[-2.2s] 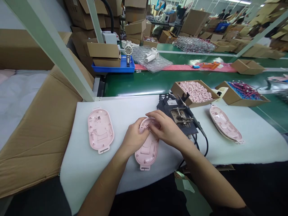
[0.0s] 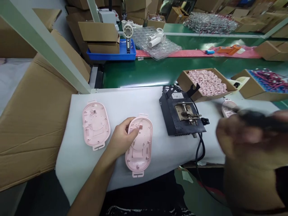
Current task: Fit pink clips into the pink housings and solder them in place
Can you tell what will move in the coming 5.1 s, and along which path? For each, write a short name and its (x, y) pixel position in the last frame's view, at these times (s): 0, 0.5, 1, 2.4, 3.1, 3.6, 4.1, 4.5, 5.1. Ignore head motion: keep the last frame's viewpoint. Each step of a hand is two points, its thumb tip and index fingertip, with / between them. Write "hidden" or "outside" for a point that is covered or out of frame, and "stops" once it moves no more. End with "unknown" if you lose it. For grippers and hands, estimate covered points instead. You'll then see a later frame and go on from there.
pink oval housing: (139, 146) (139, 150) (139, 149) (140, 149) (140, 138) stops
pink oval housing: (96, 124) (96, 124) (96, 124) (96, 124) (96, 124) (105, 139) (109, 144) stops
black soldering iron: (259, 119) (186, 159) (179, 160) (177, 162) (187, 161) (141, 123) (143, 132) (141, 134) (139, 134)
small pink clip: (137, 127) (138, 132) (137, 132) (137, 131) (133, 122) stops
left hand: (139, 127)/(141, 120) (139, 133)/(141, 126) (139, 133)/(141, 126) (139, 133)/(141, 127) (121, 123)/(113, 107) (106, 124)/(107, 113) (108, 128)/(113, 117) stops
right hand: outside/(271, 99) (169, 150)/(172, 145) (163, 149)/(164, 150) (162, 151)/(163, 154) (180, 150)/(179, 149) (118, 120)/(124, 122) (125, 125)/(131, 131) (123, 126)/(130, 133) (123, 127)/(130, 133)

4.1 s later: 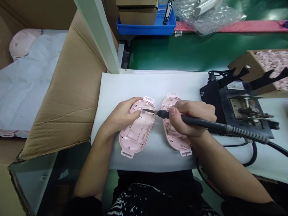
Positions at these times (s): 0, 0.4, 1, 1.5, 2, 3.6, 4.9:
pink oval housing: (138, 127) (137, 127) (138, 127) (138, 127) (138, 127) (137, 126) (163, 121)
black soldering iron: (194, 121) (191, 122) (189, 122) (189, 123) (189, 123) hidden (260, 93)
left hand: (141, 110)/(145, 100) (141, 111)/(146, 99) (142, 111)/(147, 100) (141, 110)/(147, 100) (141, 111)/(148, 100) (140, 111)/(146, 100) (166, 107)/(159, 99)

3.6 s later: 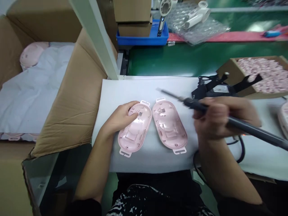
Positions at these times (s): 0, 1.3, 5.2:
pink oval housing: (135, 128) (153, 121) (287, 118)
left hand: (137, 113)/(142, 103) (159, 109)/(154, 102) unknown

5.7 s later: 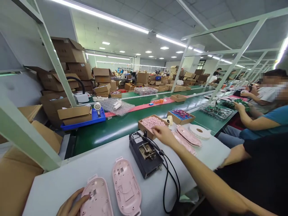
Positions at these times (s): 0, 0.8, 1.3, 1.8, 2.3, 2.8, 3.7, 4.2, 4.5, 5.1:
pink oval housing: hidden (97, 211) outside stops
right hand: (153, 133)/(151, 134) (151, 120)/(151, 120) (96, 196)/(90, 197) (97, 196)/(96, 191) (98, 196)/(95, 194) (97, 199)/(94, 196) (96, 202)/(94, 202) (98, 199)/(94, 202) (95, 205)/(92, 201) (94, 208)/(93, 202)

